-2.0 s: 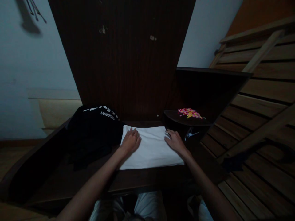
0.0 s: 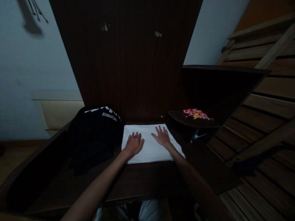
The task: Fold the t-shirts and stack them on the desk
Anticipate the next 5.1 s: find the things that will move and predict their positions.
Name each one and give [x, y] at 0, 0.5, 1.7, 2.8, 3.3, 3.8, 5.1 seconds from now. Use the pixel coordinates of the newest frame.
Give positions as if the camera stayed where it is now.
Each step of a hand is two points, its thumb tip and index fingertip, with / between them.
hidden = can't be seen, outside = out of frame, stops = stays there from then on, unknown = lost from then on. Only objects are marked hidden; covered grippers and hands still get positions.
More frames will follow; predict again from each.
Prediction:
folded white t-shirt: [149, 143] [149, 138] [149, 136] stops
black t-shirt with white lettering: [104, 120] [104, 120] [104, 120] [104, 119] [122, 106] [148, 140] [141, 143]
right hand: [151, 134]/[156, 128] [152, 130]/[156, 124] [155, 134]/[158, 129] [157, 134]/[158, 130] [157, 134]/[158, 130] [159, 133]/[155, 134] [151, 133]/[153, 135]

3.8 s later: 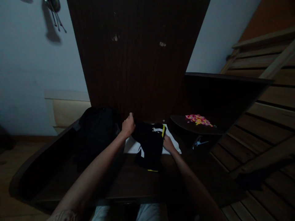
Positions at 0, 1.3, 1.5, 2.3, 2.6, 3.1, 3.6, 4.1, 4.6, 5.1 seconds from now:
black t-shirt with white lettering: [148, 142] [142, 145] [140, 145] [143, 145] [146, 143] [144, 144] [144, 148] [142, 147] [141, 146] [144, 148]
left hand: [133, 121]/[134, 115] [129, 130]/[130, 129] [126, 127]/[128, 128] [123, 126]/[125, 129] [132, 130]/[132, 130] [122, 122]/[124, 126] [140, 147]/[140, 133] [135, 141]/[136, 133] stops
right hand: [160, 137]/[156, 137] [152, 136]/[154, 138] [151, 135]/[153, 140] [148, 139]/[148, 138] [161, 131]/[160, 136] [154, 137]/[155, 139] [146, 147]/[146, 145] [146, 143]/[146, 144] [145, 143]/[146, 145] [147, 143]/[149, 145]

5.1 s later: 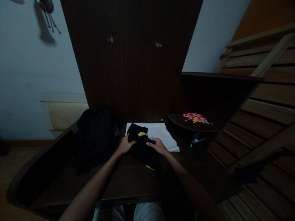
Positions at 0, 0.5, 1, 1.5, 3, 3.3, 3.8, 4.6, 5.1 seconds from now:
black t-shirt with white lettering: [143, 147] [142, 143] [136, 133] [134, 129] [134, 155] stops
left hand: [135, 141]/[134, 134] [116, 129]/[117, 124] unknown
right hand: [146, 143]/[149, 145] [157, 135]/[161, 133] [163, 116]/[160, 115] [169, 99]/[169, 99] [151, 130]/[150, 128] [146, 129]/[145, 127] [149, 129]/[148, 126] [148, 128]/[147, 126] [148, 122]/[148, 123]

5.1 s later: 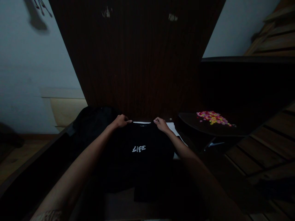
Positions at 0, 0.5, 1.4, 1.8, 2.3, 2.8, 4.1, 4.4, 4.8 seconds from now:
left hand: [130, 121]/[129, 123] [128, 122]/[128, 121] [111, 134]/[109, 129] [113, 144]/[110, 133] [105, 138]/[101, 131] [99, 121]/[95, 125] [113, 114]/[113, 113] [113, 120]/[111, 120] [104, 160]/[100, 160]
right hand: [154, 121]/[154, 123] [153, 124]/[153, 124] [172, 139]/[176, 137] [172, 131]/[177, 133] [178, 137]/[182, 137] [180, 137]/[180, 138] [159, 124]/[159, 123] [160, 127]/[159, 127] [165, 161]/[172, 166]

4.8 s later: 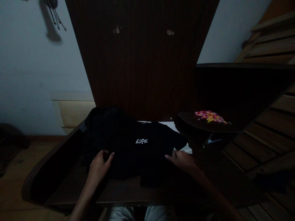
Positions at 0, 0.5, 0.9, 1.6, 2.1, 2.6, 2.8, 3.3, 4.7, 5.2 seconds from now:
black t-shirt with white lettering: [141, 152] [142, 153] [143, 153] [143, 152] [142, 154] [142, 163] stops
left hand: [112, 153]/[108, 154] [114, 151]/[110, 151] [109, 149]/[109, 146] [109, 145]/[109, 141] [120, 163]/[117, 143] [107, 160]/[108, 142] [109, 158]/[113, 148] [112, 162]/[109, 147] [107, 135]/[97, 133] [101, 122]/[99, 118]
right hand: [166, 156]/[173, 160] [176, 148]/[180, 150] [177, 146]/[178, 150] [173, 144]/[172, 143] unknown

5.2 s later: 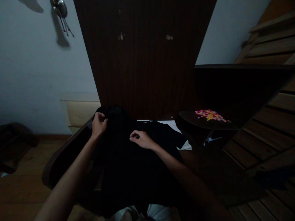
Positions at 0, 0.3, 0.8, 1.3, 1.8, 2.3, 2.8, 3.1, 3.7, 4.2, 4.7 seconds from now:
left hand: [106, 120]/[105, 116] [105, 118]/[108, 116] [116, 127]/[114, 109] [126, 136]/[127, 130] [120, 134]/[119, 138] [118, 137]/[118, 138] [118, 141]/[116, 141] [118, 139]/[117, 138] [119, 139]/[117, 142] [114, 140]/[115, 139] [117, 137]/[116, 140]
right hand: [130, 139]/[130, 138] [123, 130]/[121, 122] [116, 132]/[115, 122] [130, 129]/[131, 127] [127, 118]/[128, 117] [128, 121]/[126, 117] [127, 119]/[126, 118] [126, 116]/[125, 115] [127, 115]/[128, 115] [124, 115]/[124, 113] [128, 116]/[128, 115]

